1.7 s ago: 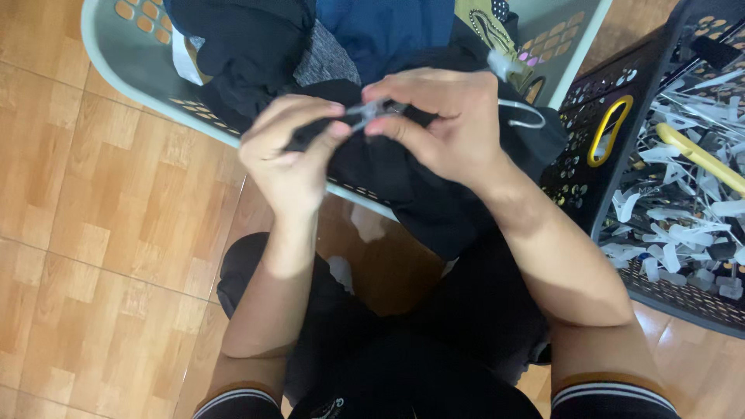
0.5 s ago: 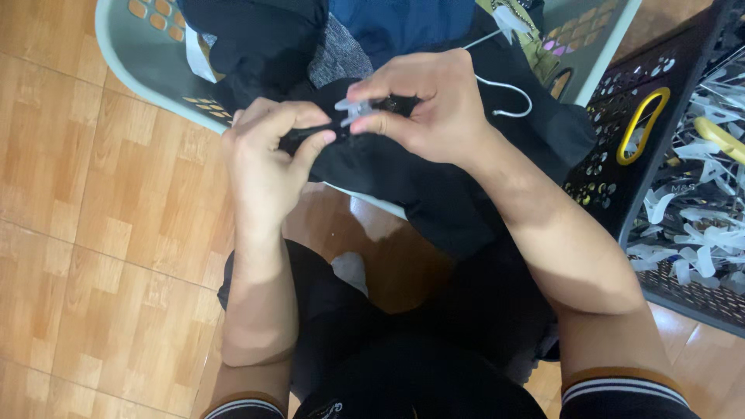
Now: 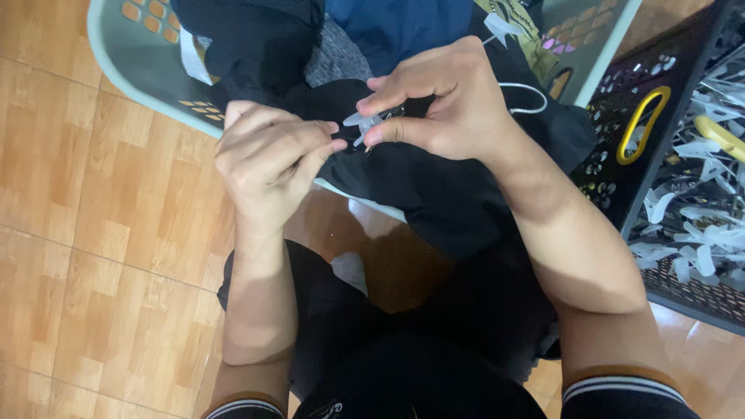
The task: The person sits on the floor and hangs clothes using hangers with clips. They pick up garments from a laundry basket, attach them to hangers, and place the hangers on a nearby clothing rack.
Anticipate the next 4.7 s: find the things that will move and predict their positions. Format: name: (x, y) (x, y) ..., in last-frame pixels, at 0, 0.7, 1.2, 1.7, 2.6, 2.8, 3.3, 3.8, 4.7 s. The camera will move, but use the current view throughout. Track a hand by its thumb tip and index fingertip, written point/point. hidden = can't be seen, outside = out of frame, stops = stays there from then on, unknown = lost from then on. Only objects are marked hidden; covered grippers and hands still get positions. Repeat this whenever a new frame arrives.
black belted shorts: (442, 184) (449, 185) (446, 185) (446, 181) (414, 150) (417, 151) (420, 153) (416, 142) (437, 167)
metal hanger with clear clips: (433, 76) (445, 85) (449, 88) (436, 83) (430, 64) (435, 105) (426, 52) (402, 43) (391, 86)
left hand: (345, 134)/(326, 138) (350, 124)/(336, 137) (358, 127)/(339, 142) (361, 136)/(333, 151) (277, 128)/(239, 103) (270, 137)/(234, 112) (272, 109)/(240, 84) (257, 107)/(227, 79) (330, 129)/(310, 122)
right hand: (365, 139)/(366, 104) (373, 132)/(377, 100) (374, 130)/(379, 98) (366, 149)/(366, 110) (455, 113)/(472, 31) (463, 93)/(477, 61) (473, 101)/(499, 66) (567, 39)/outside (529, 92)/(550, 67)

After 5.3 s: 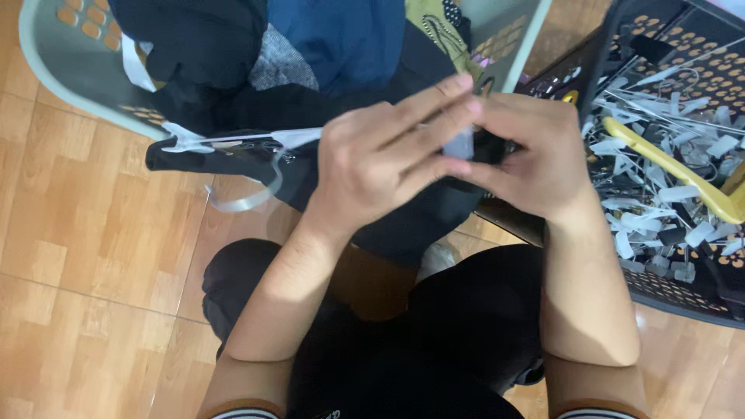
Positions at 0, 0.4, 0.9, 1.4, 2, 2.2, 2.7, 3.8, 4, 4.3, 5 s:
black belted shorts: (390, 215) (407, 183) (400, 190) (409, 189) (404, 193) (342, 148) (393, 144) (426, 104) hidden hidden hidden
metal hanger with clear clips: (305, 137) (304, 115) (294, 145) (304, 140) (303, 134) (307, 179) (351, 60) (305, 40) hidden hidden hidden
left hand: (470, 170)/(475, 98) (457, 118)/(439, 65) (428, 105)/(423, 73) (448, 113)/(438, 85) (435, 135)/(428, 48) (425, 165)/(424, 97) (318, 117)/(289, 88) outside unknown
right hand: (447, 162)/(457, 106) (457, 121)/(477, 80) (448, 129)/(461, 111) (454, 118)/(468, 110) (434, 104)/(445, 80) (448, 118)/(452, 96) (507, 56)/(518, 46) (594, 31)/(598, 10) unknown

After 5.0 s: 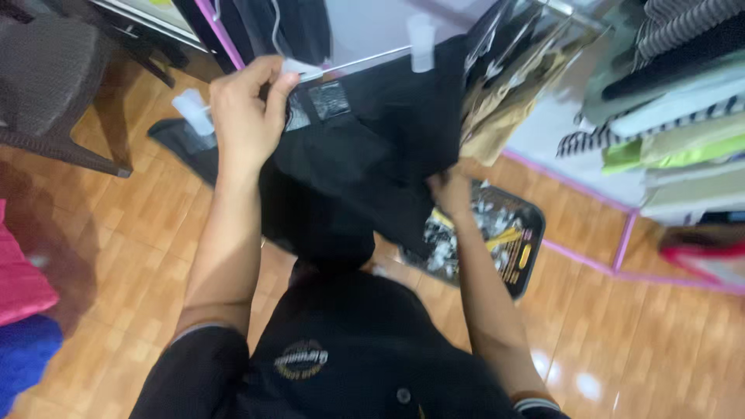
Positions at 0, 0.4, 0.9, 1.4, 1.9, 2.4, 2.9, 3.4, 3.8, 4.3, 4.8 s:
black belted shorts: (349, 157) (316, 90) (347, 80) (390, 67) (451, 86) (443, 60) (415, 73) (414, 87) (415, 88) (419, 93) (422, 99)
metal hanger with clear clips: (303, 72) (299, 2) outside outside (457, 23) (436, 17) (422, 27) (422, 26) (427, 28) (432, 36) (438, 38)
left hand: (296, 59)/(287, 54) outside outside outside (442, 74)/(450, 53) (440, 78)/(442, 65) (403, 104)/(405, 94) (406, 94)/(403, 86) (419, 114)/(415, 101) (403, 101)/(410, 85) (416, 104)/(417, 94)
right hand: (431, 157)/(450, 142) (385, 113)/(404, 78) (410, 141)/(414, 107) (431, 130)/(425, 90) (440, 146)/(438, 100) (438, 146)/(434, 96) (420, 153)/(414, 112) (435, 137)/(423, 99) (449, 126)/(425, 101) (456, 131)/(432, 102) (452, 129)/(432, 102)

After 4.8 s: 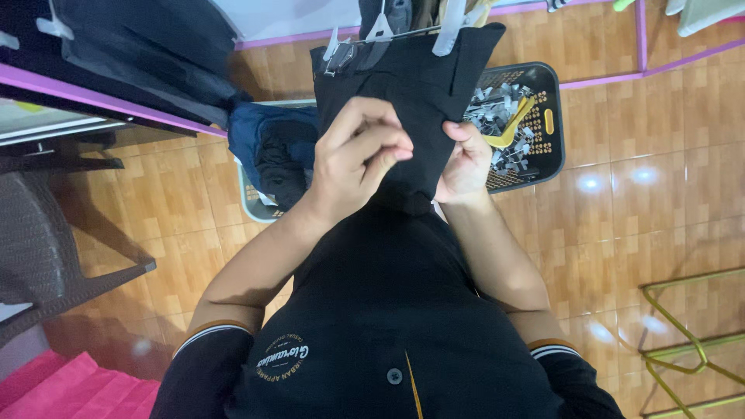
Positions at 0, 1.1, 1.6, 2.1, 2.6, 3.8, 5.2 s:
black belted shorts: (402, 111) (394, 123) (386, 127) (386, 146) (350, 140) (300, 151) outside
metal hanger with clear clips: (381, 33) (355, 49) (365, 48) (353, 84) (303, 77) (302, 89) outside
left hand: (414, 150)/(410, 144) (377, 136)/(362, 96) (372, 157)/(362, 147) (301, 106)/(302, 72) (292, 86)/(279, 86) (303, 58)/(302, 64) outside
right hand: (452, 124)/(415, 108) (467, 96)/(421, 78) (466, 93)/(424, 74) (463, 104)/(435, 91) (454, 88)/(464, 77) (354, 156)/(357, 146) outside

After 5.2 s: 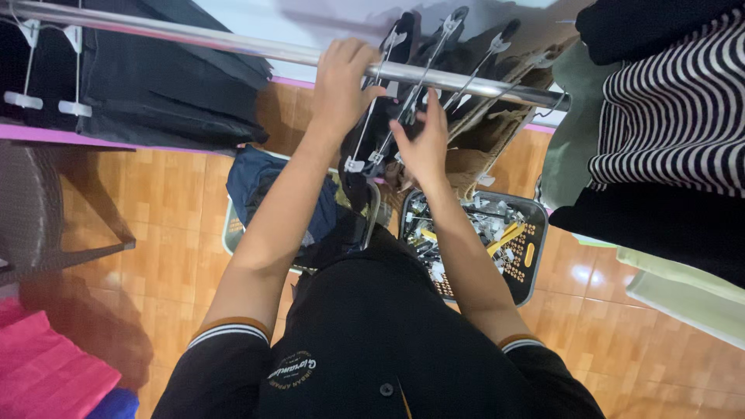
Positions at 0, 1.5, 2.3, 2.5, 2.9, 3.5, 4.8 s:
black belted shorts: (367, 128) (391, 136) (390, 141) (389, 138) (395, 139) (398, 109) (380, 124)
metal hanger with clear clips: (375, 95) (397, 99) (401, 102) (401, 99) (401, 100) (401, 93) (390, 94)
clip hanger with dark gray garment: (410, 102) (424, 105) (412, 109) (409, 111) (418, 108) (429, 112) (429, 112)
clip hanger with dark brown garment: (456, 102) (456, 102) (439, 109) (439, 110) (451, 108) (437, 124) (444, 107)
clip hanger with tan garment: (489, 111) (489, 111) (489, 111) (470, 113) (476, 110) (467, 127) (474, 121)
left hand: (382, 92)/(379, 59) (400, 102)/(414, 52) (435, 106)/(456, 60) (424, 105)/(443, 61) (432, 92)/(447, 52) (488, 118)/(519, 72) (404, 99)/(423, 59)
right hand: (395, 122)/(428, 93) (434, 98)/(441, 93) (446, 111)/(469, 76) (446, 101)/(456, 67) (454, 105)/(471, 56) (529, 119)/(552, 77) (454, 113)/(468, 74)

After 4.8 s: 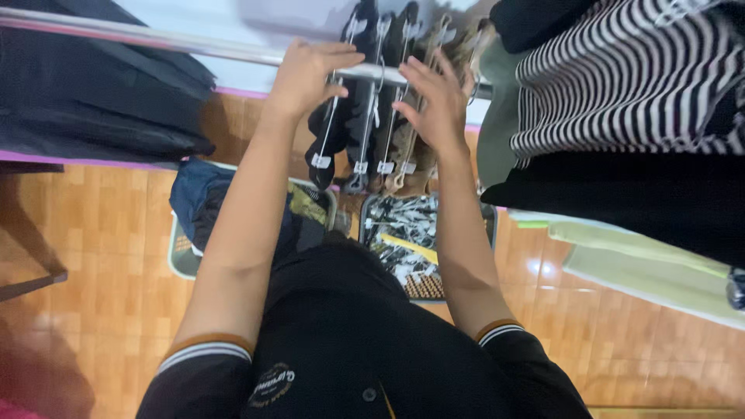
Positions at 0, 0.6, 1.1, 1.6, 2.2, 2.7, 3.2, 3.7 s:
black belted shorts: (329, 122) (340, 131) (341, 130) (340, 125) (346, 112) (349, 165) stops
metal hanger with clear clips: (338, 93) (352, 94) (351, 94) (354, 91) (378, 87) (378, 87) hidden hidden
clip hanger with dark brown garment: (396, 111) (410, 107) (419, 106) (419, 106) (419, 106) (419, 106) hidden hidden
clip hanger with tan garment: (419, 116) (425, 115) (430, 110) (444, 111) (444, 111) (444, 111) hidden hidden
left hand: (349, 95)/(363, 54) (351, 98)/(360, 53) (352, 99)/(362, 52) (356, 96)/(362, 43) (356, 204)/(333, 161) (330, 285)/(329, 270) (316, 335)/(316, 325) (299, 317)/(293, 304)
right hand: (398, 107)/(407, 68) (379, 99)/(387, 58) (398, 101)/(418, 47) (430, 107)/(439, 70) (402, 213)/(412, 172) (371, 334)/(377, 311) (331, 377)/(329, 357) (346, 336)/(345, 327)

